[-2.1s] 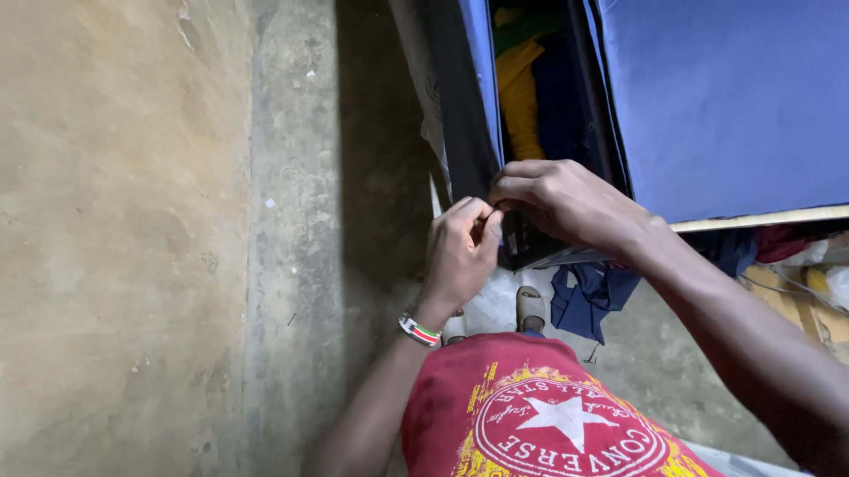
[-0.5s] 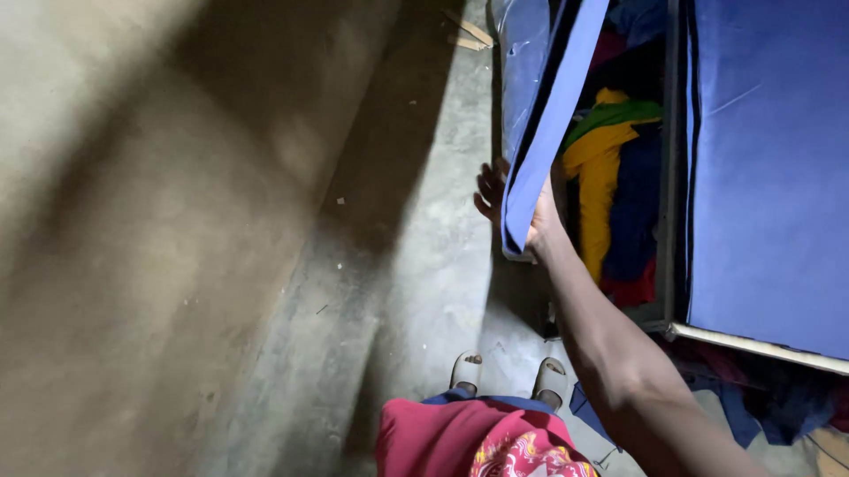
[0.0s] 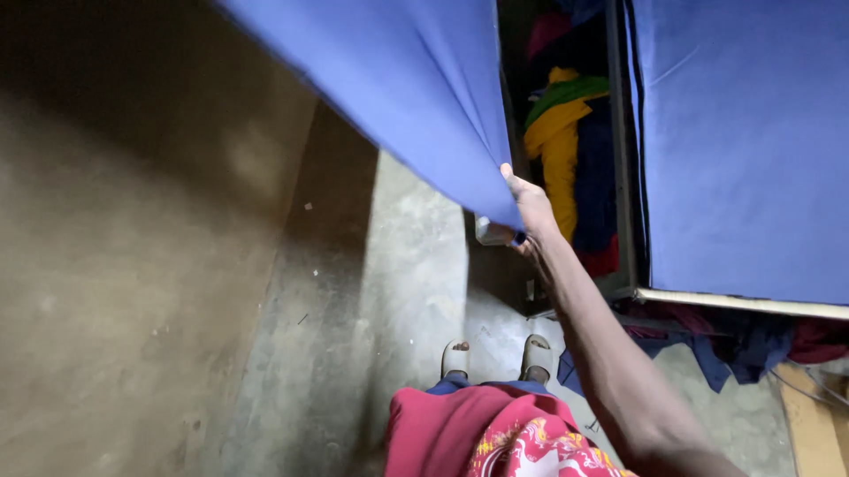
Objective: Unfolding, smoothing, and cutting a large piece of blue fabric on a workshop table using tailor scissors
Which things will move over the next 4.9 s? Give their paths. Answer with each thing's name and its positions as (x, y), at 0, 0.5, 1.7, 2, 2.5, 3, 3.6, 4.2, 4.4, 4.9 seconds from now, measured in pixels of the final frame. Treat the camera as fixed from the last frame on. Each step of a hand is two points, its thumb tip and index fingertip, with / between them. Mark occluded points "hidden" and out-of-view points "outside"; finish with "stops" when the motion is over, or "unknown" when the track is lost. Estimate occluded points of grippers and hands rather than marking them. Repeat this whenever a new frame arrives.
blue fabric sheet: (411, 86) (411, 80) outside outside (848, 142) outside outside outside stops
right hand: (503, 169)/(496, 177) (637, 194)/(673, 217) outside outside outside outside outside outside outside outside

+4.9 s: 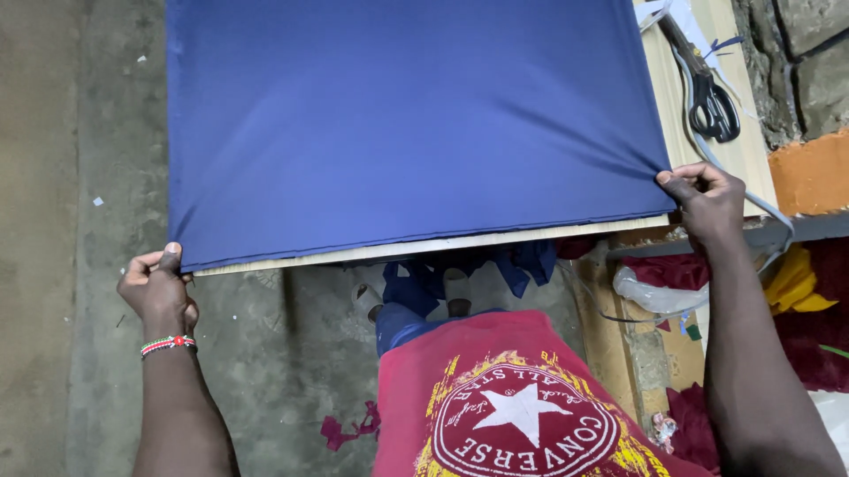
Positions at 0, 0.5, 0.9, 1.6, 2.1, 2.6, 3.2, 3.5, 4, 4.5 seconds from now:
left hand: (174, 243)/(170, 257) (171, 246)/(167, 258) (170, 246)/(167, 258) (168, 248)/(166, 259) (169, 248)/(166, 260) (172, 249)/(168, 259) (196, 267)/(197, 202) (225, 257)/(232, 210) (361, 108)/(303, 93) (452, 180)/(403, 124)
right hand: (659, 173)/(670, 175) (657, 178)/(668, 177) (655, 178)/(666, 178) (655, 180)/(666, 182) (655, 181)/(666, 182) (654, 182)/(667, 184) (651, 188)/(666, 186) (651, 188)/(665, 186) (651, 192)/(667, 187) (653, 206)/(673, 200)

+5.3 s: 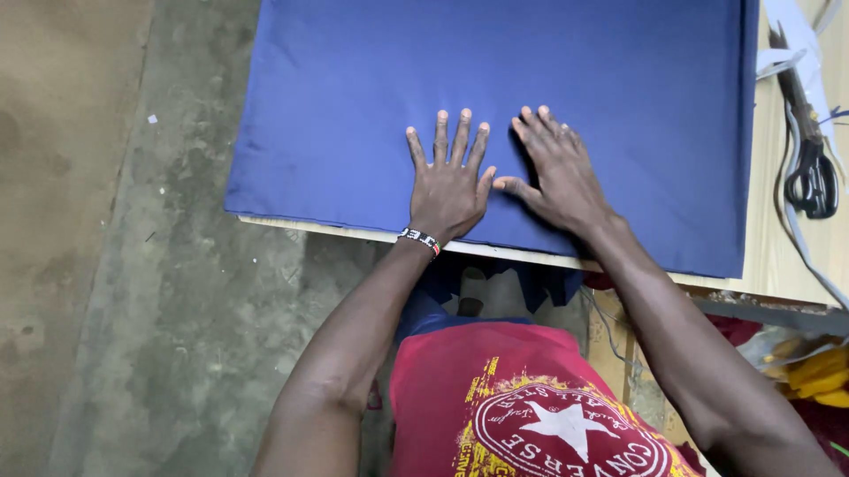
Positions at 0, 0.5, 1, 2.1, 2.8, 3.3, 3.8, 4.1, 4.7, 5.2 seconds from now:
black-handled tailor scissors: (805, 130) (805, 130) hidden (810, 136) (751, 162) (703, 183) (702, 157) (578, 179) (519, 207) (759, 105)
left hand: (496, 170)/(486, 126) (502, 176)/(485, 126) (506, 177)/(484, 121) (509, 192)/(460, 157) (507, 232)/(462, 247) (506, 231)/(477, 240) (506, 231)/(455, 252) (505, 232)/(463, 244) (511, 228)/(465, 241) (505, 226)/(446, 219)
right hand: (496, 186)/(513, 124) (493, 241)/(501, 175) (619, 197)/(661, 152) (806, 195)/(822, 179) unknown

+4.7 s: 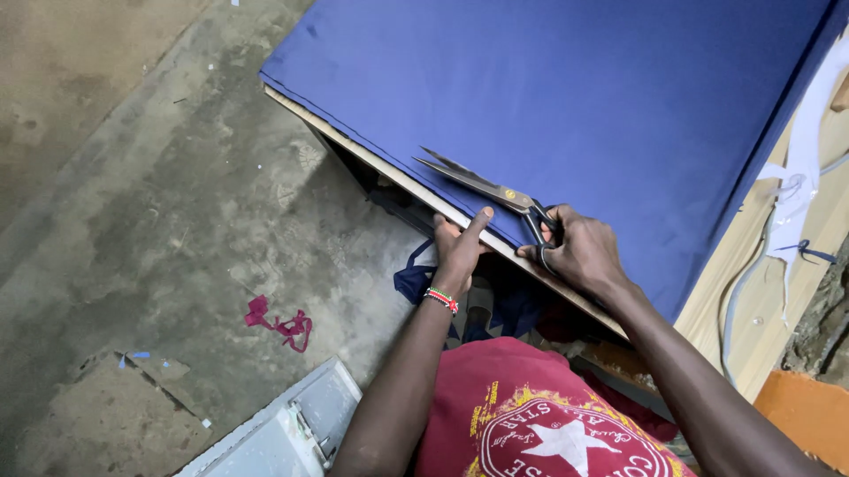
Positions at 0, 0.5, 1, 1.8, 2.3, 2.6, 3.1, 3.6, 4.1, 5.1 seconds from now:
black-handled tailor scissors: (508, 197) (751, 213) (774, 256) (766, 254) (763, 255) (762, 254) (762, 255) (774, 262) (764, 268) hidden
left hand: (492, 208)/(449, 209) (488, 205)/(441, 175) (424, 174)/(426, 182) (449, 162)/(419, 192) (444, 168)/(421, 194) (444, 168)/(429, 194) (445, 169)/(433, 194) (417, 175)/(420, 199) (459, 139)/(440, 115) outside
right hand: (527, 255)/(547, 234) (716, 268)/(735, 277) (723, 277)/(756, 315) (719, 269)/(747, 309) (719, 270)/(748, 308) (719, 270)/(747, 310) (719, 269)/(747, 308) (725, 278)/(760, 319) (744, 307)/(755, 317) outside

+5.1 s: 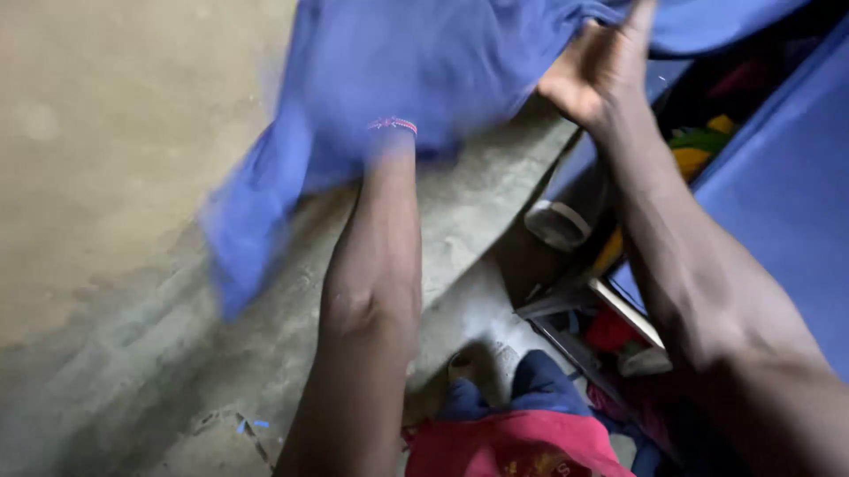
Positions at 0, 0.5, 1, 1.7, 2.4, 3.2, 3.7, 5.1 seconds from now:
long length of blue fabric: (411, 73) (504, 157) (494, 129) (507, 149) (513, 99) (459, 116) (473, 116) (494, 106)
left hand: (306, 58)/(379, 61) (345, 27)/(365, 59) (416, 95)/(411, 105) (382, 171)/(380, 161) (492, 174)/(478, 183) (390, 142)/(403, 180) (422, 204)/(428, 198) (420, 187)/(425, 190)
right hand: outside (530, 143)/(526, 158) (523, 165)/(519, 174) (496, 219)/(490, 223) (438, 219)/(442, 224) (472, 187)/(468, 197) (413, 227)/(411, 215) (457, 176)/(460, 179)

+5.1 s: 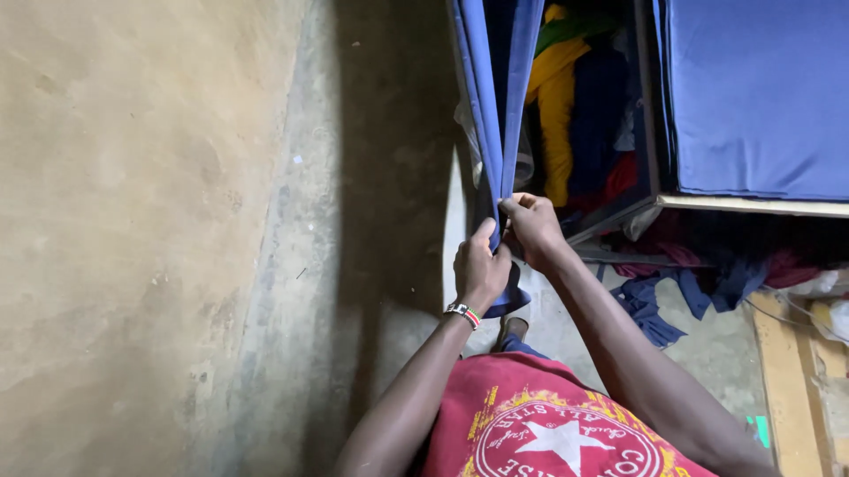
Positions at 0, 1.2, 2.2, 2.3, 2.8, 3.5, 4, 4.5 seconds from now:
long length of blue fabric: (499, 126) (523, 143) (544, 142) (548, 140) (531, 145) (571, 124) (574, 133) (568, 131)
left hand: (500, 243)/(503, 243) (503, 249)/(503, 245) (551, 204)/(548, 216) (544, 203)/(540, 214) (535, 185)/(533, 196) (543, 228)/(530, 253) (533, 228)/(534, 243) (543, 221)/(538, 235)
right hand: (497, 206)/(499, 206) (540, 246)/(539, 227) (542, 266)/(535, 228) (547, 272)/(540, 242) (617, 286)/(610, 273) (583, 253)/(586, 251) (562, 242)/(566, 247) (557, 237)/(557, 239)

